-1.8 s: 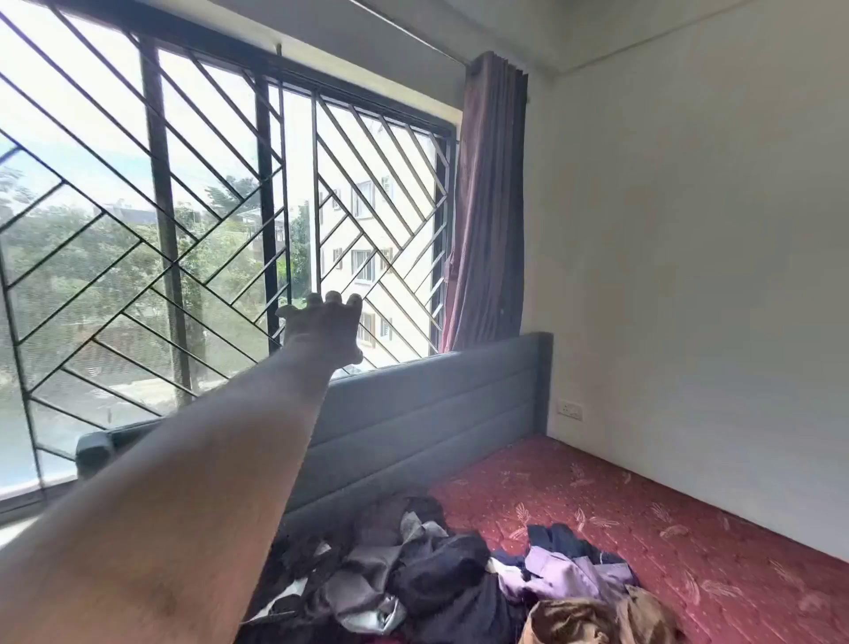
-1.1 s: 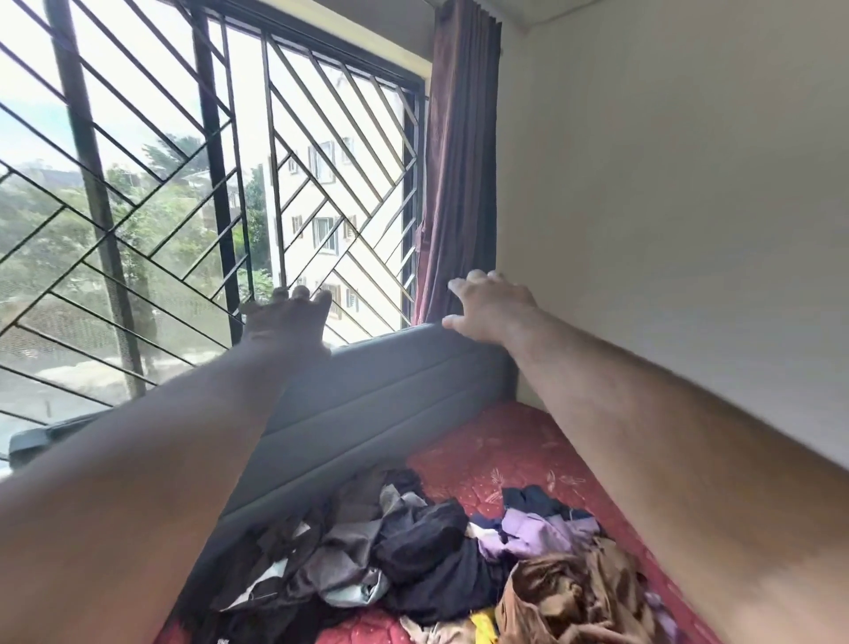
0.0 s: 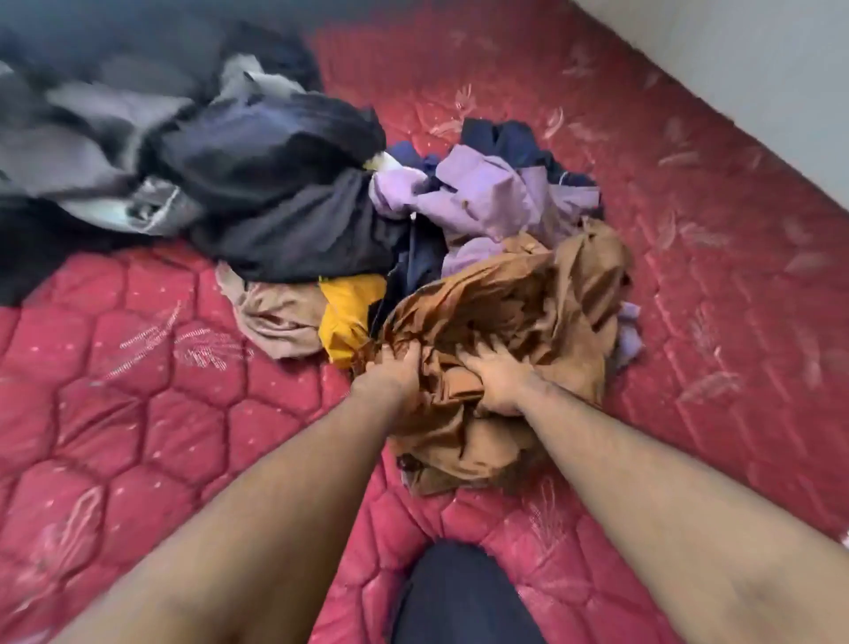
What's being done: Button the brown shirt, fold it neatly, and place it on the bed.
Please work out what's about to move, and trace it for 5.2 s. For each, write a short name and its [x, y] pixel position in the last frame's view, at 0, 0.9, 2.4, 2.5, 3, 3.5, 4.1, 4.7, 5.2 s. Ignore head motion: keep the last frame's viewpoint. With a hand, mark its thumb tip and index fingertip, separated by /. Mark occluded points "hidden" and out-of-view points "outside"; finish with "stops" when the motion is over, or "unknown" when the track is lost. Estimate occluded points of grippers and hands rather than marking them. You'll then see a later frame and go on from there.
brown button-up shirt: [494, 352] hidden outside outside hidden outside [352, 597] [372, 583] [361, 571]
left hand: [414, 389]/[411, 337] [65, 521]/[62, 415] [28, 641]/outside outside unknown
right hand: [476, 411]/[461, 345] [797, 458]/outside [461, 569]/[432, 549] [448, 486]/[428, 445] [641, 71]/[626, 147] [462, 423]/[501, 427] [426, 463]/[436, 465] outside outside

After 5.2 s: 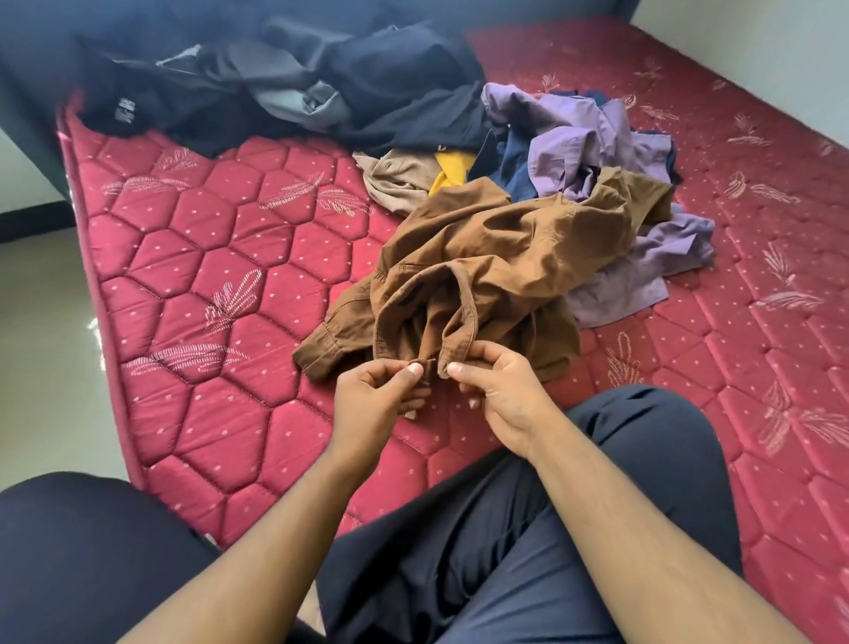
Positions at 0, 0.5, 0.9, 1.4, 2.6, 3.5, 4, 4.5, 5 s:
left hand: [414, 368]/[419, 372] [421, 371]/[428, 376] [426, 357]/[424, 369] [422, 359]/[430, 374] [433, 350]/[436, 353] [430, 347]/[441, 350] [444, 331]/[444, 330] [442, 322]/[451, 328] [442, 317]/[449, 329]
right hand: [445, 371]/[447, 351] [437, 377]/[439, 364] [437, 374]/[438, 363] [439, 374]/[434, 366] [457, 345]/[449, 333] [448, 354]/[438, 339] [461, 335]/[450, 328] stops

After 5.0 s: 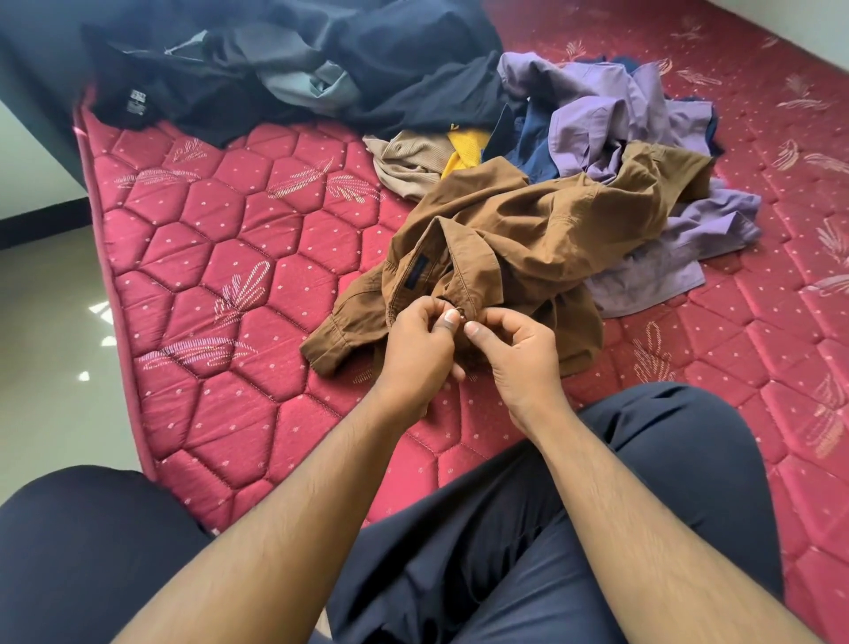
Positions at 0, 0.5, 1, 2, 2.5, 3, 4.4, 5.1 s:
brown button-up shirt: [501, 250] [504, 245] [507, 247] [513, 246] [515, 245] [528, 243] [519, 255] [515, 259]
left hand: [450, 308]/[458, 321] [461, 306]/[469, 313] [460, 304]/[467, 310] [480, 306]/[483, 309] [482, 306]/[484, 308] [485, 298]/[464, 295] [478, 310]/[469, 312] [468, 305]/[464, 349]
right hand: [468, 325]/[464, 317] [475, 319]/[479, 309] [477, 318]/[480, 302] [487, 305]/[490, 290] [483, 311]/[488, 299] [489, 304]/[492, 283] [489, 322]/[484, 310] [500, 336]/[479, 319]

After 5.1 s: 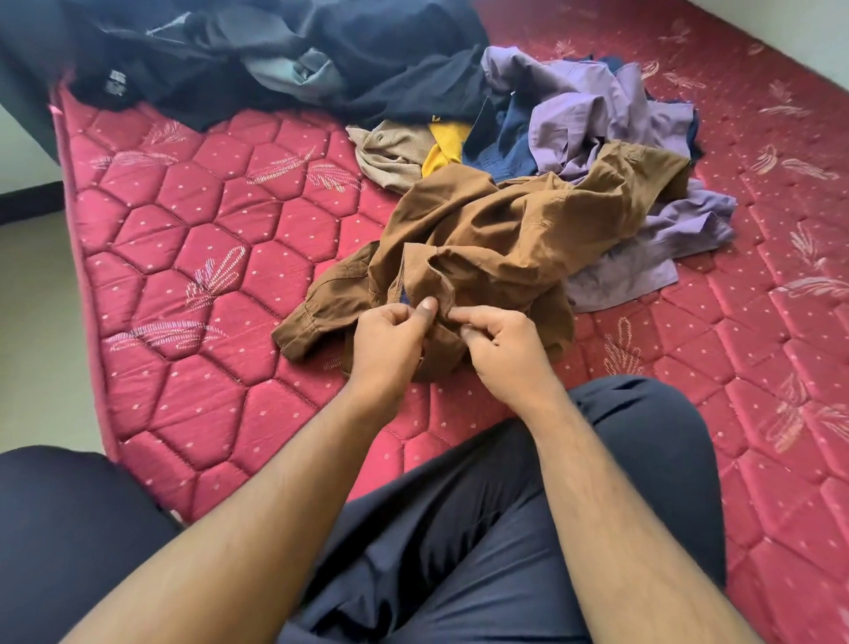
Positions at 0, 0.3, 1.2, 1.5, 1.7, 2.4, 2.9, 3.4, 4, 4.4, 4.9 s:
brown button-up shirt: [480, 250] [475, 250] [509, 225] outside outside [433, 229] [439, 218] [451, 231] [452, 265] [428, 255] [445, 249]
left hand: [433, 294]/[429, 338] [434, 305]/[435, 328] [502, 118]/[524, 129] unknown
right hand: [464, 326]/[445, 308] [442, 330]/[434, 318] [434, 261]/[493, 225] outside outside [557, 218]/[566, 198] [420, 204]/[416, 204] [343, 310]/[341, 301] [343, 382]/[342, 378] [333, 358]/[332, 360] [337, 357]/[324, 353]

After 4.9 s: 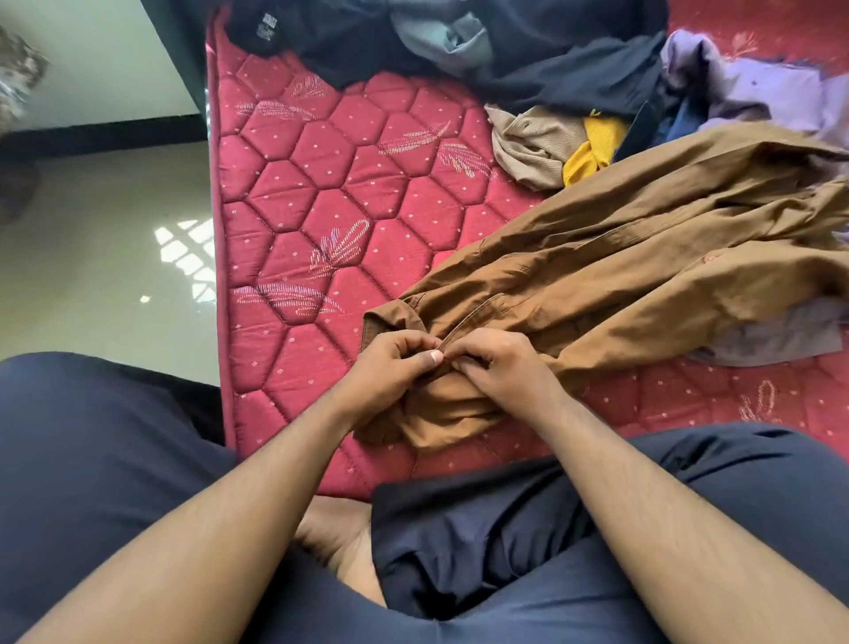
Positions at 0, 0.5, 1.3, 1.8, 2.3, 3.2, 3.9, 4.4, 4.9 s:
brown button-up shirt: [604, 272] [631, 274] [656, 279] [597, 266] [590, 273] [601, 267] [601, 278] stops
left hand: [436, 356]/[445, 354] [432, 361]/[440, 360] [481, 329]/[470, 326] [435, 353]/[442, 352] [444, 351]/[448, 347] [449, 339]/[433, 354] [379, 341]/[377, 336] [429, 330]/[406, 329] [430, 357]/[412, 348]
right hand: [457, 360]/[444, 353] [456, 361]/[446, 358] [490, 335]/[483, 329] [454, 349]/[454, 352] [459, 339]/[465, 350] [464, 336]/[469, 342] [471, 377]/[465, 343] [490, 353]/[483, 336] [491, 346]/[490, 336]

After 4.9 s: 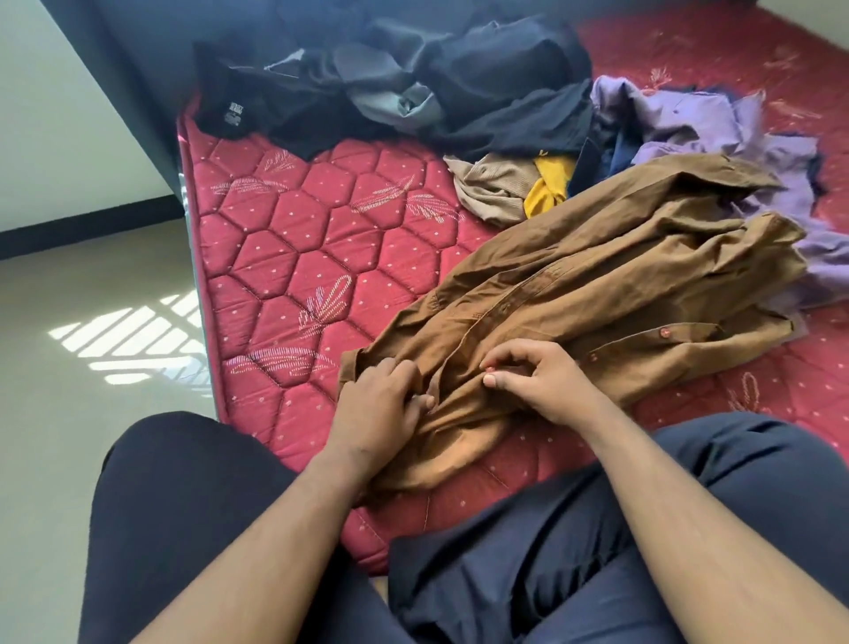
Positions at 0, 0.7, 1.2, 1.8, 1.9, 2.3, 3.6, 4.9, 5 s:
brown button-up shirt: [577, 305] [572, 304] [571, 302] [569, 307] [569, 307] [574, 306] [553, 330] [540, 337] [540, 338]
left hand: [428, 399]/[410, 393] [457, 367]/[456, 369] [471, 364]/[467, 368] [461, 359]/[477, 355] [452, 365]/[476, 358] [474, 364]/[480, 359] [375, 401]/[396, 387] [445, 351]/[448, 351] [444, 351]/[448, 351]
right hand: [484, 380]/[483, 371] [490, 369]/[481, 358] [481, 355]/[483, 350] [483, 366]/[482, 353] [481, 367]/[481, 353] [481, 373]/[481, 359] [479, 395]/[491, 371] [478, 359]/[472, 353] [476, 359]/[472, 354]

